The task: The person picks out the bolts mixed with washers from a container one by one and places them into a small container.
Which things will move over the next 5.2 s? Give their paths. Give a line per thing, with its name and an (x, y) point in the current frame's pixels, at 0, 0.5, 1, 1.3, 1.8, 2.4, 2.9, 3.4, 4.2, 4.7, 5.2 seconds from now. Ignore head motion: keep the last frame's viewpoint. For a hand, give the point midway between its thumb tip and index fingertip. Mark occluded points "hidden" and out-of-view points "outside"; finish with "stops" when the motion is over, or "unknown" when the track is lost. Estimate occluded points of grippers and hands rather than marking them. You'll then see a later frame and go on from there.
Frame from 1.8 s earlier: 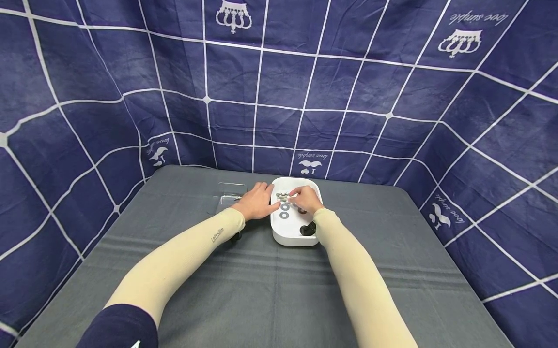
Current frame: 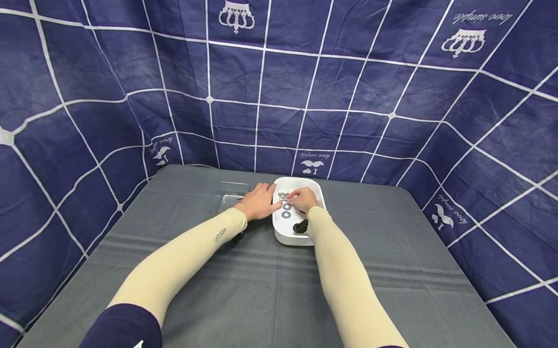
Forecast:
silver bolt: hidden (285, 200) (285, 200) (286, 200) (287, 198) (286, 186) (277, 181) (263, 178) (246, 180) (240, 185) (237, 190)
left hand: (275, 194) (275, 195) (275, 196) (275, 196) (275, 196) (273, 191) (254, 186) (235, 185) (218, 189) (216, 193) unknown
right hand: (285, 201) (285, 202) (286, 202) (287, 203) (290, 200) (288, 187) (279, 182) (266, 180) (248, 181) (241, 185) (236, 188)

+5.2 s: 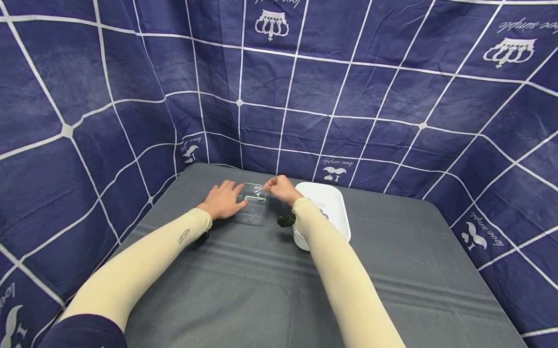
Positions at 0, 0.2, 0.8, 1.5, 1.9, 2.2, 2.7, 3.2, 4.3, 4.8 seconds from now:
silver bolt: (261, 191) (260, 192) (263, 204) (263, 204) hidden hidden hidden hidden hidden hidden
right hand: (259, 190) (259, 190) (270, 187) (285, 187) (294, 189) (299, 191) (306, 192) (311, 194) (311, 197) (310, 198)

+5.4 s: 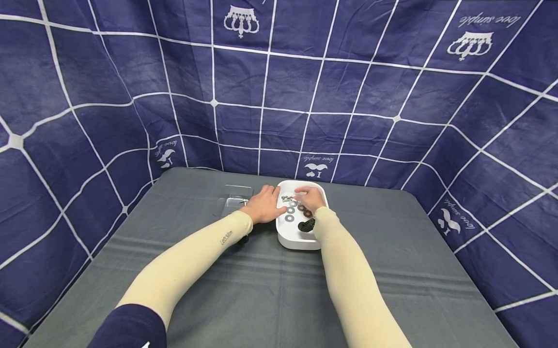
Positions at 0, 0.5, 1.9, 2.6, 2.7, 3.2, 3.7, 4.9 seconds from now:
silver bolt: (290, 199) (290, 199) (291, 200) (291, 197) (291, 196) (290, 188) (287, 182) (261, 179)
left hand: (279, 198) (279, 197) (279, 198) (279, 198) (279, 197) (275, 195) (265, 190) (233, 188)
right hand: (291, 196) (290, 199) (291, 202) (292, 198) (292, 197) (291, 190) (287, 183) (261, 180)

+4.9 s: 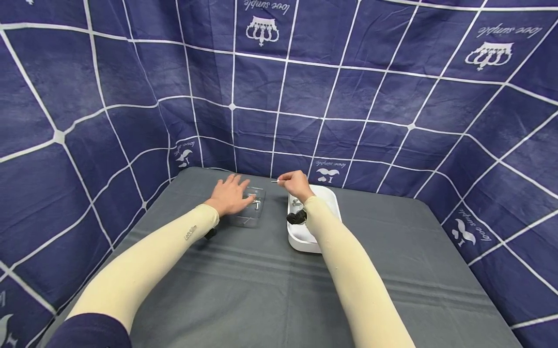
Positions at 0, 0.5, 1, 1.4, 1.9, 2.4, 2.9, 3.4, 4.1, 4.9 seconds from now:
silver bolt: (275, 181) (263, 185) (257, 188) (255, 191) (254, 194) (251, 205) (251, 205) (251, 205) (251, 205) hidden
left hand: (247, 189) (236, 192) (233, 195) (234, 196) (234, 196) (234, 196) (234, 196) (235, 194) (242, 191) (257, 189)
right hand: (275, 182) (263, 186) (257, 188) (255, 191) (253, 193) (251, 194) (257, 190) (266, 184) (283, 185) (296, 188)

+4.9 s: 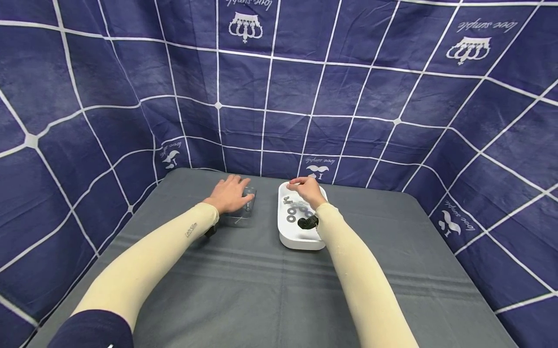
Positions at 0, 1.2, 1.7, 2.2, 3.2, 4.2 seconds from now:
left hand: (246, 188) (270, 191) (277, 193) (280, 196) stops
right hand: (285, 186) (294, 192) (294, 194) (293, 195) (291, 200) (289, 202)

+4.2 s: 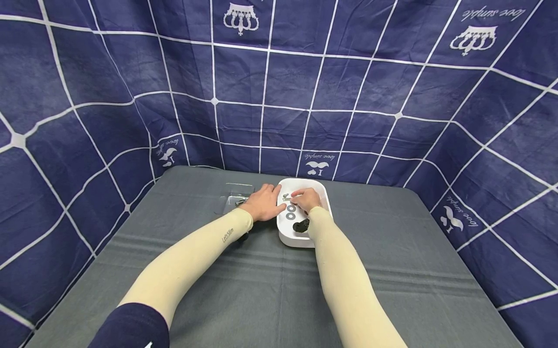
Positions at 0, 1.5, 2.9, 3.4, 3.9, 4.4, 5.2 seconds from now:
silver bolt: (289, 198) (290, 199) (286, 180) (274, 178) (264, 180) (254, 182) (246, 182)
left hand: (279, 195) (279, 196) (268, 188) (252, 186) (241, 187) (229, 188) (221, 191)
right hand: (289, 199) (291, 200) (287, 181) (276, 180) (266, 181) (256, 183) (247, 183)

